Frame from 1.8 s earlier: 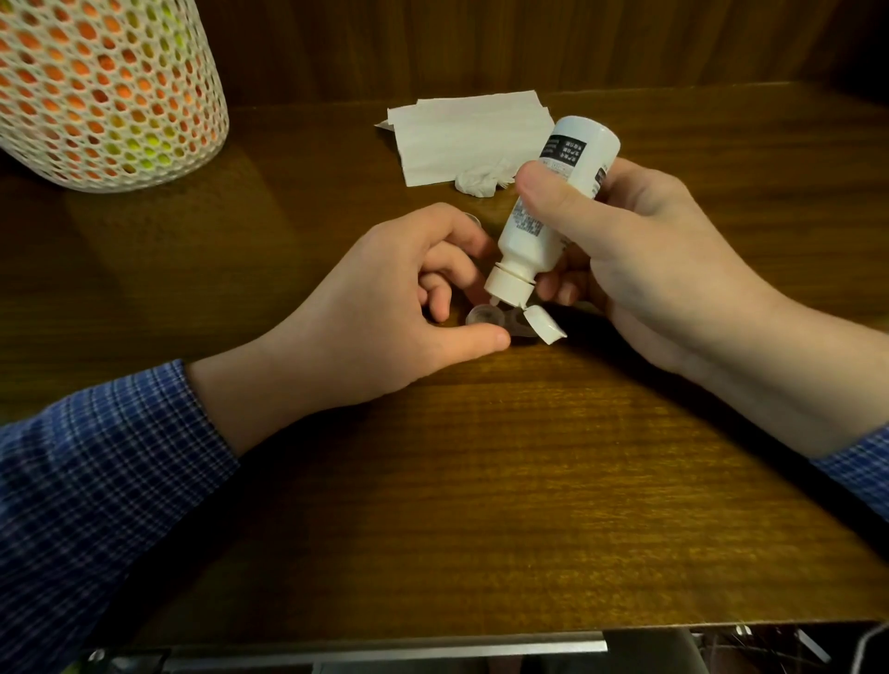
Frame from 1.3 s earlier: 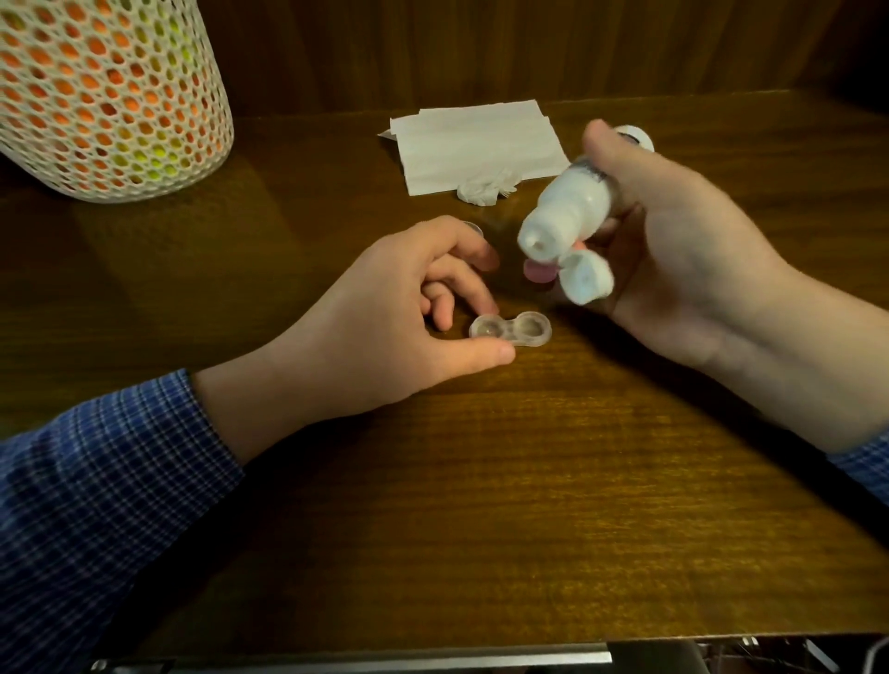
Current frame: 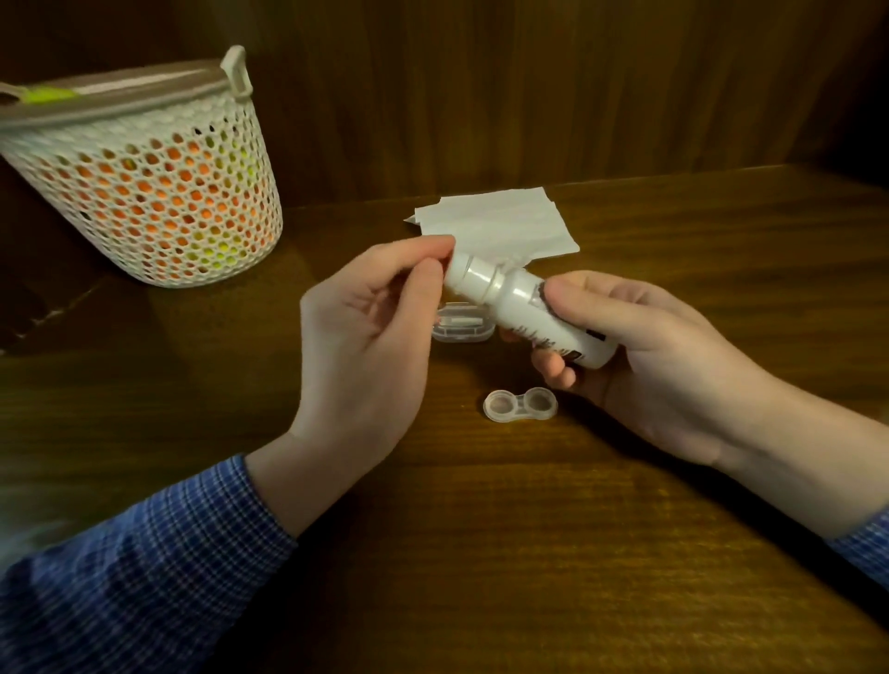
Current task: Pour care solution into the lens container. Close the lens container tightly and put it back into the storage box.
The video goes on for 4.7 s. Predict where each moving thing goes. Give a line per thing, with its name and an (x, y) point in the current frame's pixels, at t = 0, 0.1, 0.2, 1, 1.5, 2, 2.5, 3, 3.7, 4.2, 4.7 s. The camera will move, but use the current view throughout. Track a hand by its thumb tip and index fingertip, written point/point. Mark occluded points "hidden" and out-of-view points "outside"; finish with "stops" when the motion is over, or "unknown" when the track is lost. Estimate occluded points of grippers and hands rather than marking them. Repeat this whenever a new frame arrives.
white care solution bottle: (535, 308) (540, 301) (548, 300) (710, 209) (780, 225) (769, 226) stops
round pink screw cap: hidden hidden hidden (576, 339) (576, 339) (576, 339) (577, 338) (608, 338) (550, 369) (538, 397) (540, 400)
left hand: (425, 260)/(444, 226) (441, 280)/(458, 223) (474, 308)/(474, 223) (699, 183)/(759, 102) (746, 216)/(830, 144) (623, 149)/(648, 74) (516, 429)/(520, 323) (517, 435)/(520, 339) (515, 427)/(519, 333) (513, 421)/(519, 329) (512, 419)/(515, 332)
right hand: (544, 293)/(510, 316) (552, 285)/(510, 311) (559, 285)/(514, 308) (663, 231)/(669, 189) (729, 261)/(766, 213) (725, 253)/(746, 212) (569, 350)/(551, 293) (592, 355)/(569, 338) (544, 386)/(550, 369) (530, 415)/(535, 402) (533, 421)/(530, 404)

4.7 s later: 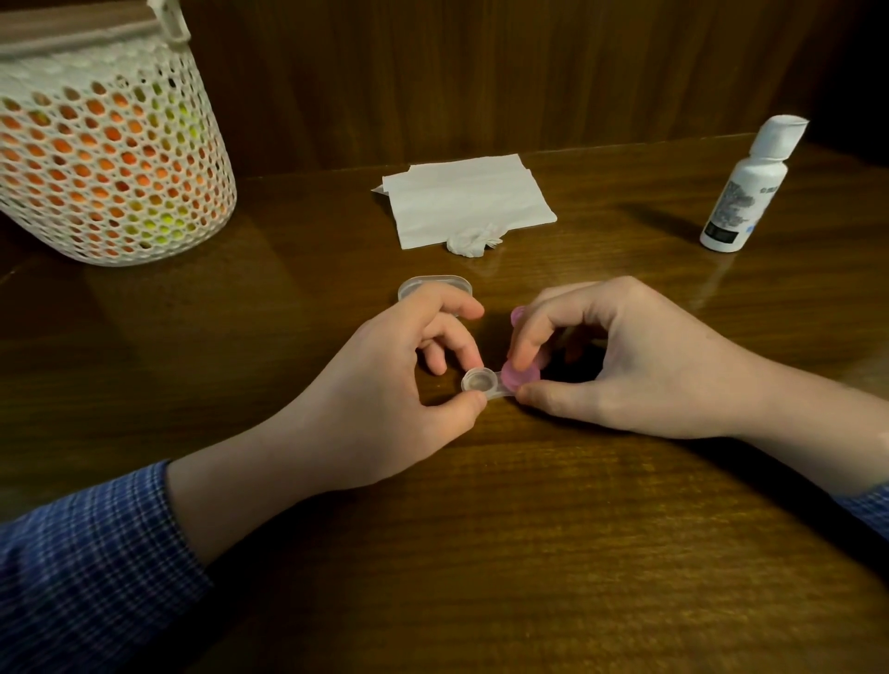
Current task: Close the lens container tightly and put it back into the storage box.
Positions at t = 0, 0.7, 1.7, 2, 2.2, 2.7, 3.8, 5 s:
right hand: (514, 399)/(510, 381) (511, 399)/(502, 385) (515, 401)/(506, 387) (523, 397)/(503, 389) (517, 402)/(503, 387) (509, 401)/(499, 385) (519, 399)/(510, 397) (497, 410)/(508, 399)

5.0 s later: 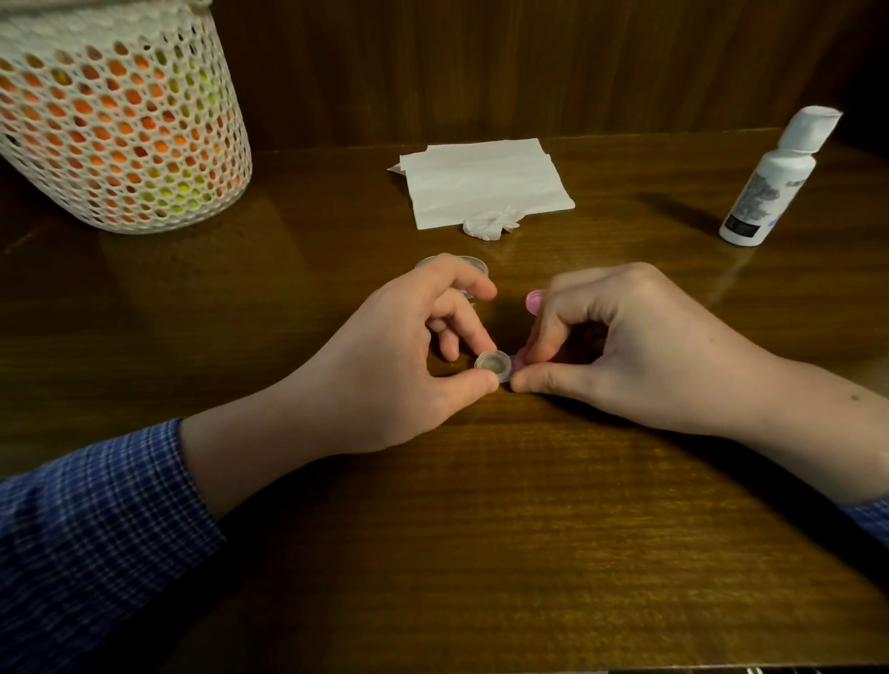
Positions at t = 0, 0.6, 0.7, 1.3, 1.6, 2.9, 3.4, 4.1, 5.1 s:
round pink screw cap: (528, 361) (532, 364) (530, 366) (532, 359) (532, 351) (485, 364) stops
round pink screw cap: (539, 302) (539, 302) (539, 302) (539, 302) (539, 302) (539, 302) (543, 300) (567, 299) (519, 361)
left hand: (504, 378)/(503, 289) (504, 379)/(506, 294) (502, 380)/(505, 296) (504, 385)/(504, 283) (495, 394)/(504, 298) (493, 387)/(509, 361) (497, 387)/(504, 341) (495, 379)/(499, 329) (489, 381)/(496, 372)
right hand: (513, 388)/(524, 379) (526, 391)/(525, 383) (526, 390)/(528, 383) (527, 381)/(517, 371) (533, 372)/(513, 347) (539, 336)/(524, 268) (532, 314)/(512, 277) (555, 318)/(549, 295) (513, 388)/(509, 367)

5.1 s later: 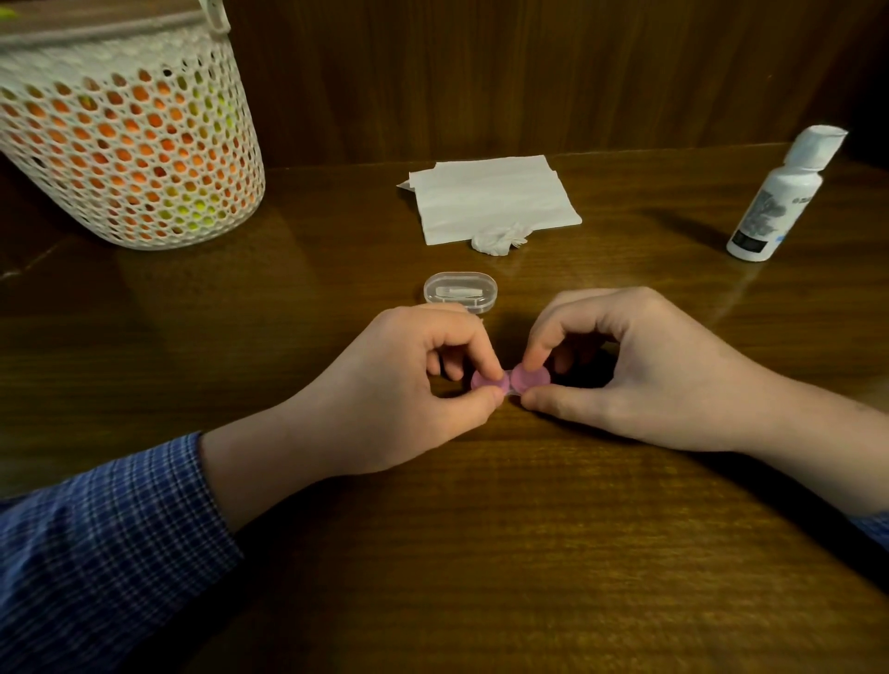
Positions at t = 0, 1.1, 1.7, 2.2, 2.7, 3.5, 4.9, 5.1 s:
left hand: (499, 397)/(506, 388) (498, 392)/(508, 382) (504, 395)/(517, 383) (502, 396)/(515, 386) (501, 395)/(515, 386) (502, 391)/(509, 387) (457, 295)/(447, 242) (463, 308)/(451, 254)
right hand: (523, 404)/(519, 384) (516, 407)/(523, 396) (518, 405)/(530, 406) (525, 409)/(525, 406) (520, 409)/(523, 404) (508, 400)/(527, 406) (462, 300)/(454, 285) (460, 314)/(457, 312)

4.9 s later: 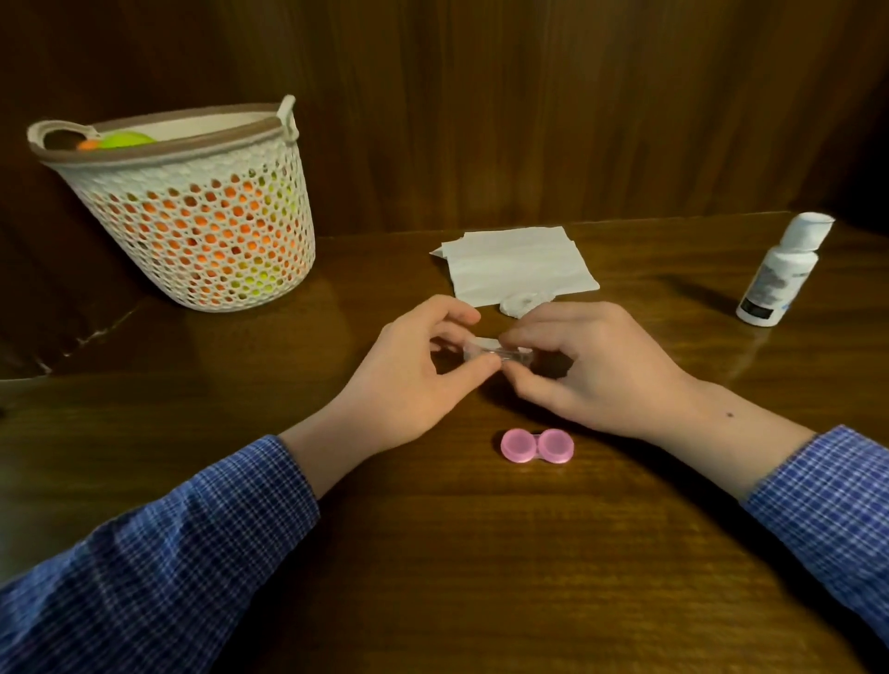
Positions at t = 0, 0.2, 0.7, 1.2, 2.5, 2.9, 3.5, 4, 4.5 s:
translucent two-well lens container: (538, 449) (538, 449) (538, 449) (538, 449) (533, 396) (517, 400) (516, 398) stops
round pink screw cap: (518, 445) (518, 445) (518, 445) (518, 445) (515, 390) (499, 398) (499, 395) stops
round pink screw cap: (556, 445) (556, 445) (556, 445) (556, 445) (549, 395) (530, 398) stops
clear hinged storage box: (499, 356) (501, 365) (498, 369) (504, 384) (509, 390) stops
left hand: (491, 359)/(481, 312) (496, 371)/(485, 323) (491, 381)/(481, 336) (489, 403)/(479, 329) (503, 418)/(489, 333) (504, 417)/(491, 335) (508, 413)/(502, 351) (505, 413)/(502, 349) (504, 404)/(511, 364)
right hand: (498, 365)/(488, 350) (496, 378)/(491, 374) (492, 379)/(491, 381) (516, 336)/(505, 334) (553, 404)/(532, 385) (529, 401)/(507, 387) (530, 400)/(507, 384) (532, 411)/(508, 390) (537, 375)/(520, 364)

